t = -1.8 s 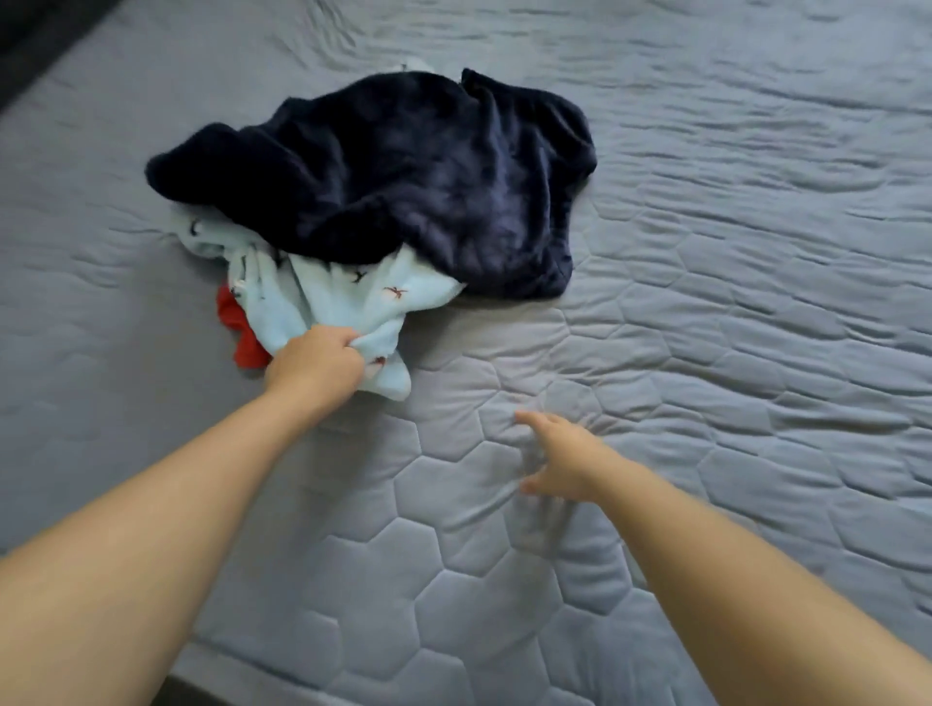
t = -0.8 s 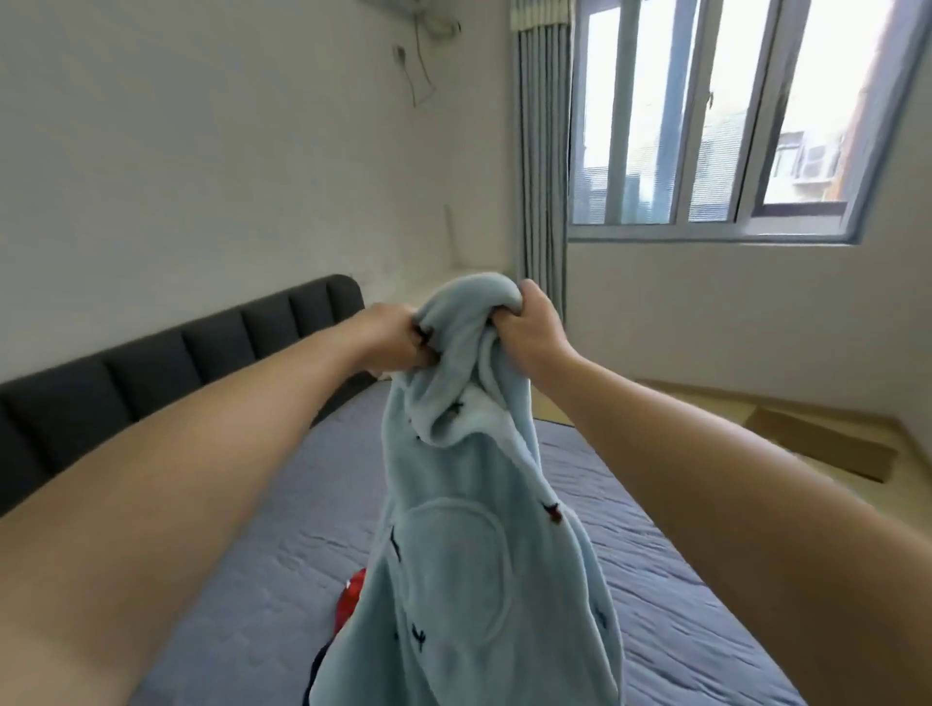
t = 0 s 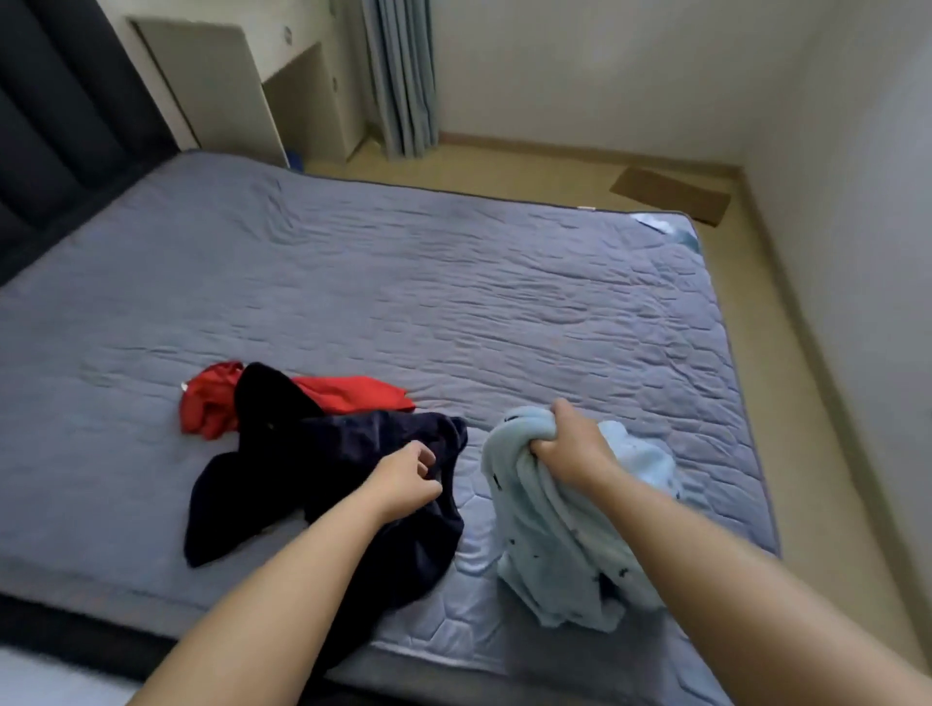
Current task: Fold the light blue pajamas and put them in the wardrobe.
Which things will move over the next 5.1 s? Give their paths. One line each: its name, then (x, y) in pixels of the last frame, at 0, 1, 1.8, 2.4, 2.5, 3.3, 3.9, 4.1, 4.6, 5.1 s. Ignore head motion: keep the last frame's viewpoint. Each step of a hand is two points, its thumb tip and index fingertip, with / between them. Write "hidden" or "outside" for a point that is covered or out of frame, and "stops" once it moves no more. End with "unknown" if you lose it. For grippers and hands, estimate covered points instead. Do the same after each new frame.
light blue fleece pajama top: (561, 524) (508, 468) (683, 334) outside outside (590, 604) (584, 616) (578, 607) (648, 585) (696, 612)
dark navy fleece garment: (328, 473) (273, 436) (281, 437) stops
left hand: (434, 488)/(431, 464) (244, 421)/(254, 384) (627, 102)/(584, 122) unknown
right hand: (535, 435)/(543, 426) (410, 448)/(416, 443) (878, 106)/(863, 106) unknown

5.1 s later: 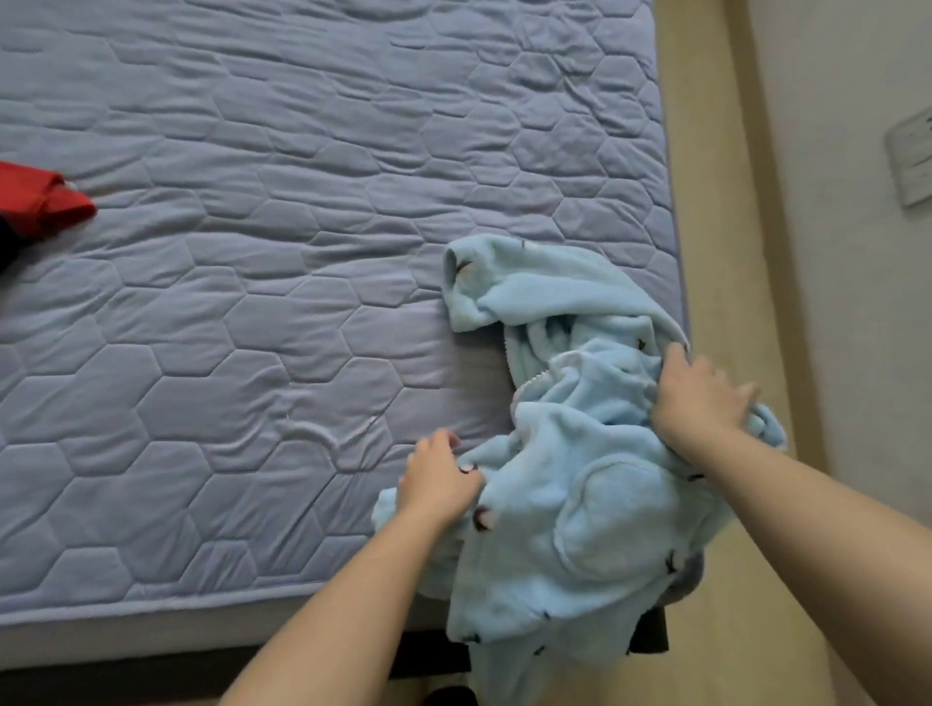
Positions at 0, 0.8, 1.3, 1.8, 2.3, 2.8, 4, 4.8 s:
light blue fleece pajama top: (575, 459) (433, 477) (271, 463) (298, 460) hidden hidden hidden hidden
left hand: (472, 463)/(456, 439) (274, 327)/(258, 314) (117, 497)/(129, 443) (221, 407)/(205, 393) unknown
right hand: (657, 392)/(668, 363) (465, 324)/(443, 283) (309, 535)/(316, 477) (343, 376)/(361, 340) unknown

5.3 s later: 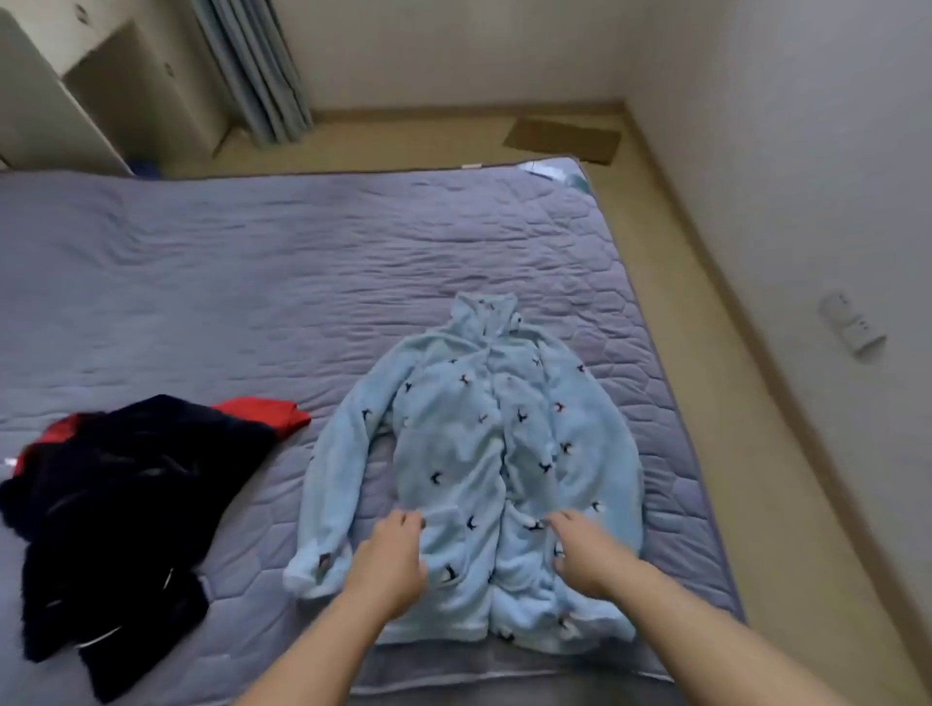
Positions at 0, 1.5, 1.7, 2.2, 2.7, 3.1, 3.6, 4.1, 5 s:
light blue fleece pajama top: (492, 466) (505, 535) (508, 532) (513, 537) (511, 535) (513, 533) (504, 539) (502, 561) (502, 610)
left hand: (422, 549)/(424, 518) (376, 696)/(363, 675) outside outside (374, 703)/(356, 690) outside/(357, 691) outside/(366, 689) outside outside
right hand: (549, 549)/(540, 509) (710, 682)/(701, 667) outside outside (660, 696)/(664, 697) (675, 702)/(688, 667) outside/(588, 659) outside/(696, 687) outside

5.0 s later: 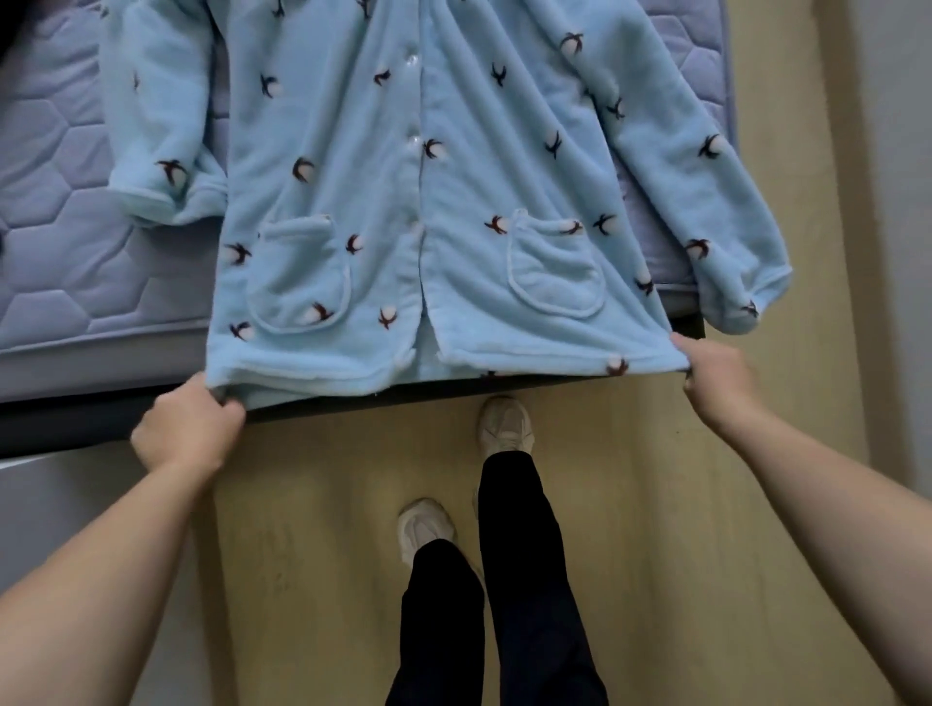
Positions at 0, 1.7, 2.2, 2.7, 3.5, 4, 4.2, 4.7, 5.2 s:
light blue fleece pajama top: (418, 124) outside outside outside outside (377, 40) (378, 48) (409, 73) (419, 111)
left hand: (220, 401)/(212, 402) outside outside outside outside outside (109, 232)/(101, 239) (180, 298)/(188, 320) (262, 267)/(240, 281)
right hand: (700, 373)/(663, 341) (60, 28)/(73, 13) outside outside (162, 42)/outside (222, 102)/(222, 40) (247, 153)/(249, 97) (372, 216)/(367, 162) (590, 204)/(633, 182)

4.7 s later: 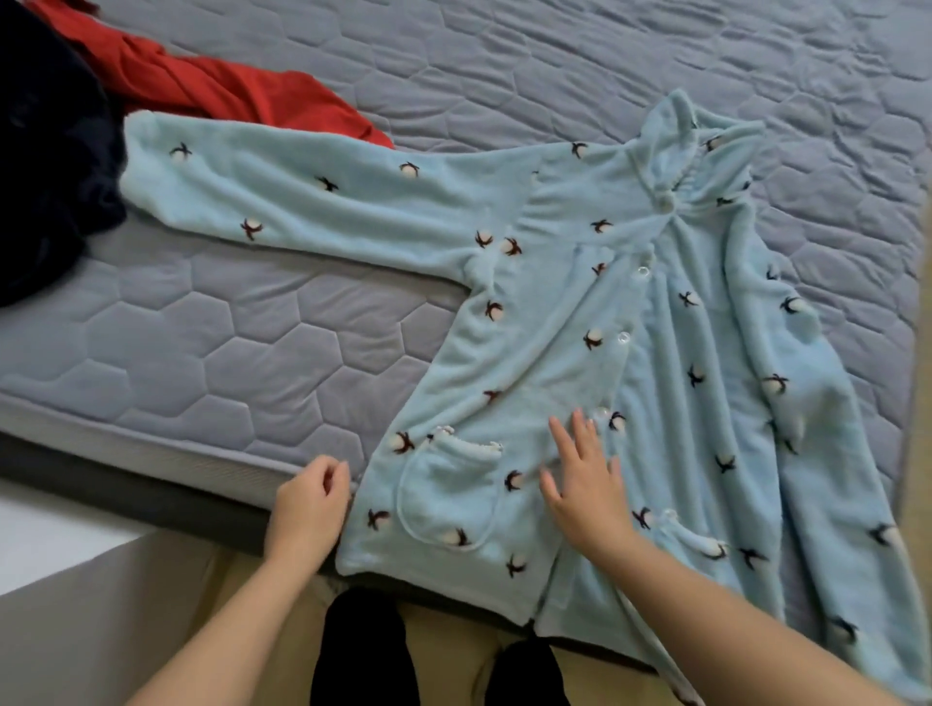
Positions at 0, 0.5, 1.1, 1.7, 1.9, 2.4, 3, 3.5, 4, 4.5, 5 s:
light blue fleece pajama top: (623, 349) (611, 368) (626, 383) (582, 416) (581, 406) (623, 395) (630, 383) (647, 365) (652, 343) (674, 351) (700, 342)
left hand: (342, 465)/(341, 492) (419, 453)/(392, 455) (434, 462)/(408, 471) (454, 297)/(449, 301) (421, 223)/(405, 231) (438, 314)/(417, 338) (734, 440)/(714, 381) (716, 327)/(686, 291) (735, 256)/(703, 238) (805, 370)/(773, 325) (825, 315)/(781, 295)
right hand: (544, 463)/(557, 410) (743, 531)/(790, 526) (762, 549)/(819, 529) (577, 366)/(600, 330) (561, 309)/(588, 271) (667, 354)/(691, 316) (808, 447)/(844, 390) (830, 280)/(816, 297) (781, 241)/(783, 249) (904, 366)/(865, 372) outside

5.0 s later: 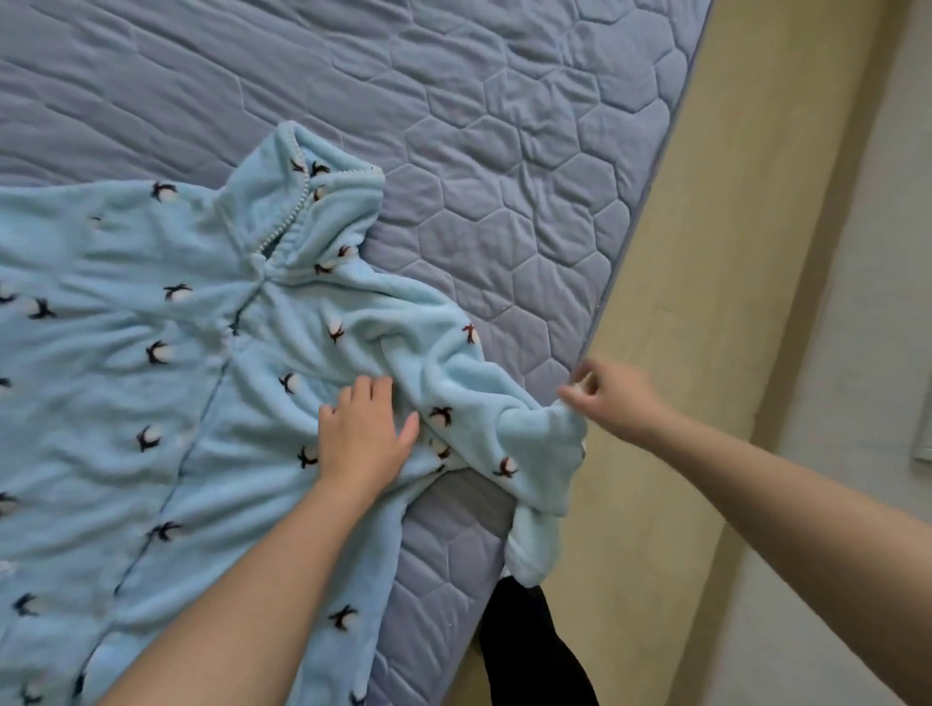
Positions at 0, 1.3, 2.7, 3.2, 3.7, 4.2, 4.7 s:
light blue fleece pajama top: (197, 444) (214, 448) (238, 436) (240, 392) (287, 434) (318, 437) (308, 429)
left hand: (415, 408)/(384, 376) (516, 423)/(525, 374) (510, 380)/(533, 342) (501, 324)/(501, 309) (560, 472)/(589, 425) (551, 462)/(560, 474) (558, 399)/(578, 374)
right hand: (554, 393)/(574, 384) (542, 475)/(551, 425) (667, 448)/(659, 443) (739, 501)/(732, 499) (758, 501)/(769, 495) (784, 496)/(789, 483) (770, 579)/(745, 533)

